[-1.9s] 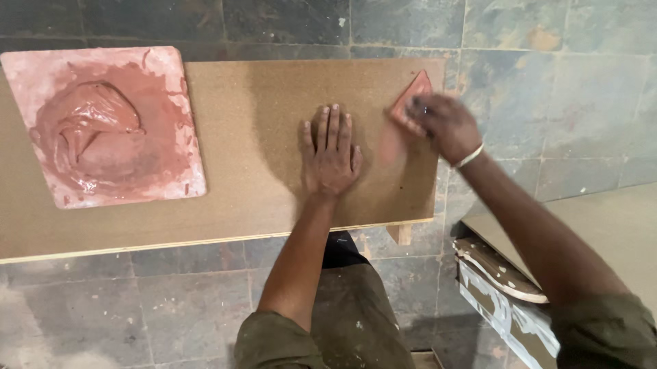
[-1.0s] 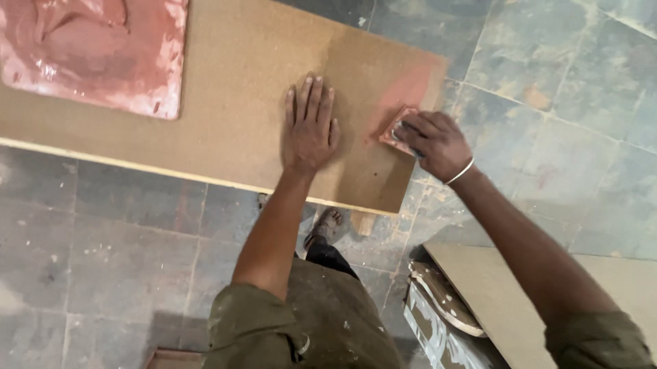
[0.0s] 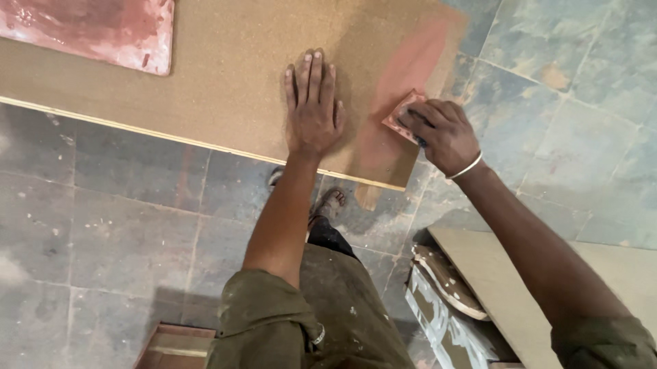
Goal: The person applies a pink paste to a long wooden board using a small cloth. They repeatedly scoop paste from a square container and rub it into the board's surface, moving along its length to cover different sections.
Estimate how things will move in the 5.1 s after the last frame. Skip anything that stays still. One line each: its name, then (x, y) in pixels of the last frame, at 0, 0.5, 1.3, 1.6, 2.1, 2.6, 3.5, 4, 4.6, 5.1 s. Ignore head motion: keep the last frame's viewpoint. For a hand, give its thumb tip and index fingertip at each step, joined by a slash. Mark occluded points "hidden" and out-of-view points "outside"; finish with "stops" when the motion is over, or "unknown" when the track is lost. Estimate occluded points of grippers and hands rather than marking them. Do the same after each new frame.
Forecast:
small paste-covered scraper with blue grip: (407, 116) (408, 104) (423, 139) (439, 56) (413, 142) (427, 108) (315, 174) (305, 156) (274, 173) (258, 150)
left hand: (340, 103)/(327, 62) (347, 100)/(337, 63) (343, 107)/(333, 68) (344, 105)/(333, 65) (353, 116)/(351, 77) (346, 112)/(342, 72) (312, 112)/(335, 79) (314, 107)/(336, 74) (312, 110)/(334, 77) (307, 106)/(332, 75)
right hand: (417, 135)/(397, 124) (413, 109)/(416, 103) (431, 145)/(417, 136) (445, 66)/(443, 57) (426, 154)/(416, 142) (439, 122)/(437, 108) (310, 188)/(326, 167) (301, 173)/(310, 161) (279, 187)/(287, 168) (247, 169)/(254, 154)

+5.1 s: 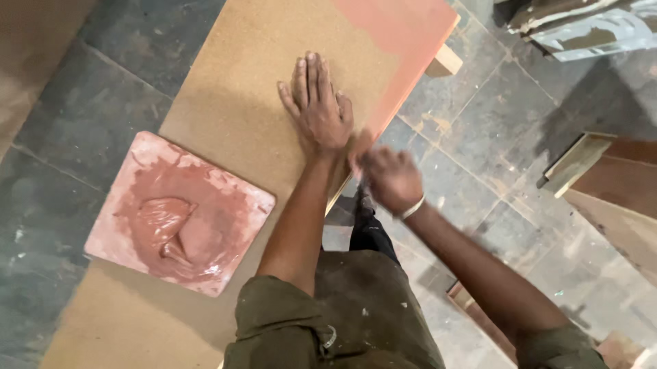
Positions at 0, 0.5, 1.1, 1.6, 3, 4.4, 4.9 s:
small paste-covered scraper with blue grip: (360, 156) (343, 189) (323, 223) (329, 232) (342, 168) (257, 299) (199, 261)
left hand: (338, 95)/(319, 59) (322, 120)/(314, 79) (317, 123)/(315, 89) (303, 199)/(298, 171) (235, 284)/(213, 267) (158, 304)/(123, 291) (146, 306)/(116, 291)
right hand: (373, 171)/(362, 160) (356, 200)/(339, 187) (332, 227)/(324, 215) (339, 230)/(325, 216) (347, 179)/(343, 173) (263, 298)/(259, 295) (199, 265)/(192, 253)

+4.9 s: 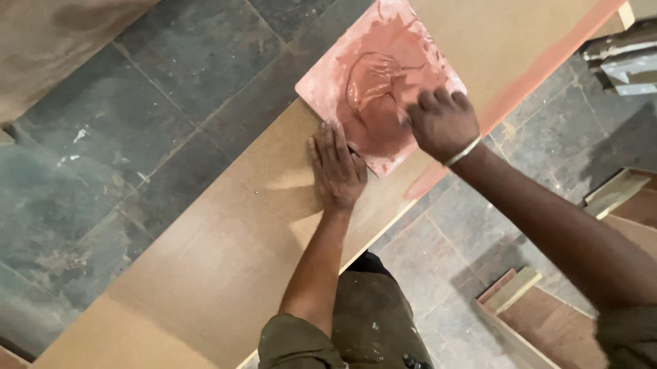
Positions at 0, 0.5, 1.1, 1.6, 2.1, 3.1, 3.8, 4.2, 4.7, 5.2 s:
small paste-covered scraper with blue grip: (410, 120) (372, 110) (427, 165) (436, 180) (382, 235) (314, 303) (359, 249) (288, 325) (303, 308) (261, 358)
left hand: (351, 150)/(335, 124) (349, 152)/(332, 125) (353, 157)/(338, 130) (327, 239)/(321, 214) (327, 242)/(321, 215) (316, 256)/(313, 226) (269, 293)/(265, 264) (261, 302)/(257, 273) (241, 322)/(237, 297) (244, 326)/(239, 300)
right hand: (408, 124)/(405, 111) (388, 130)/(378, 112) (442, 181)/(421, 165) (441, 197)/(442, 189) (386, 251)/(382, 244) (324, 313)/(315, 304) (361, 258)/(359, 246) (300, 340)/(293, 330) (314, 323)/(309, 309) (266, 366)/(265, 354)

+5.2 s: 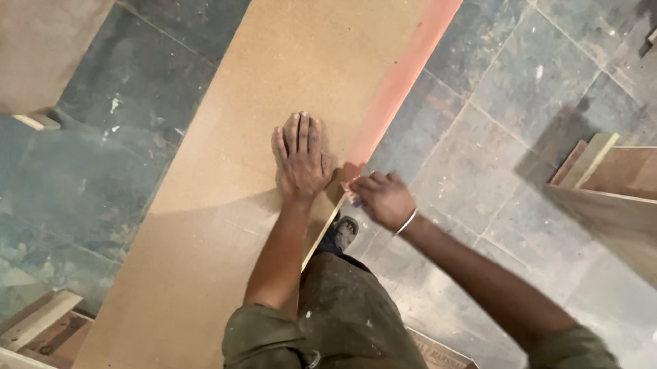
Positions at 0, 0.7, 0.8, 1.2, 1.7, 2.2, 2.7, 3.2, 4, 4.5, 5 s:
small paste-covered scraper with blue grip: (352, 189) (382, 113) (368, 130) (338, 200) (346, 181) (297, 262) (302, 259) (259, 334) (260, 310) (229, 367) (240, 337)
left hand: (327, 150)/(315, 118) (319, 155)/(309, 121) (320, 153)/(310, 123) (277, 201)/(273, 178) (252, 256)/(240, 232) (255, 254)/(244, 229) (254, 257)/(244, 232) (247, 266)/(240, 242) (193, 331)/(182, 308) stops
right hand: (360, 194)/(355, 184) (394, 129)/(385, 114) (377, 141)/(366, 134) (350, 212)/(336, 198) (357, 196)/(354, 185) (313, 276)/(304, 266) (313, 271)/(307, 262) (266, 345)/(261, 331) (258, 320)/(263, 318) outside/(228, 363) (241, 345)/(244, 337)

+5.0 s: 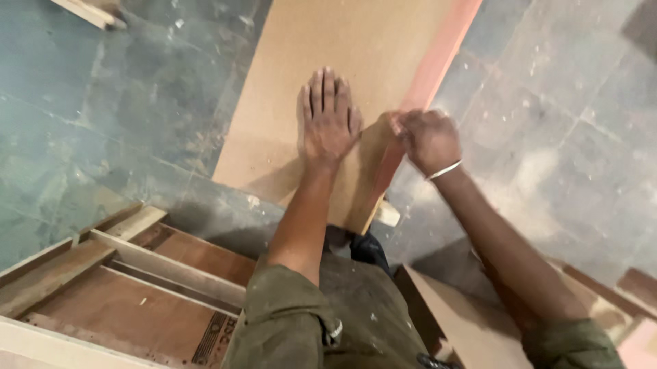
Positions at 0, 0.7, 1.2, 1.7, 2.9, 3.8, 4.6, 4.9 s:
small paste-covered scraper with blue grip: (397, 124) (356, 241) (345, 225) (404, 218) outside outside outside outside
left hand: (353, 106)/(340, 76) (322, 160)/(321, 131) (321, 159)/(319, 128) (322, 162)/(320, 126) outside outside outside outside
right hand: (400, 132)/(401, 126) (359, 254)/(350, 235) (353, 233)/(350, 217) (414, 224)/(411, 220) outside outside outside outside

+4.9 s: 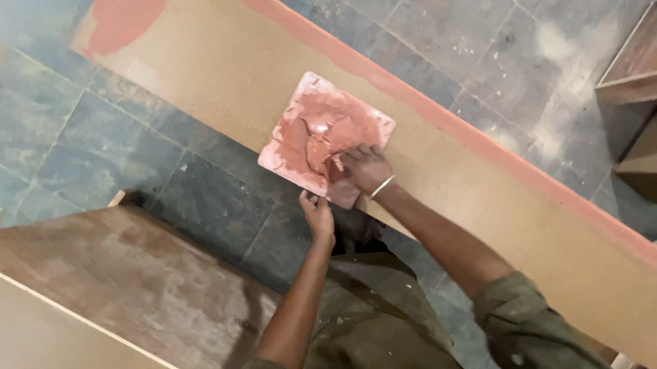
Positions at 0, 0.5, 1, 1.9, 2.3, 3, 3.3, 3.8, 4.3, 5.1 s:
small paste-covered scraper with blue grip: (340, 163) (480, 161) (503, 164) (458, 198) (424, 191) (476, 228) (403, 221) (532, 274) (535, 278) (535, 280)
left hand: (321, 198)/(308, 190) (408, 180)/(404, 153) (423, 170)/(424, 142) (429, 166)/(431, 140) (426, 165)/(430, 141) (428, 172)/(437, 149) (423, 171)/(431, 150) (424, 168)/(430, 144) (426, 170)/(432, 145) (511, 213)/(525, 193)
right hand: (348, 173)/(344, 162) (490, 176)/(481, 155) (501, 171)/(503, 169) (462, 207)/(464, 196) (425, 199)/(430, 196) (472, 234)/(477, 228) (413, 229)/(415, 223) (523, 284)/(529, 266) (538, 276)/(536, 275) (537, 294)/(543, 283)

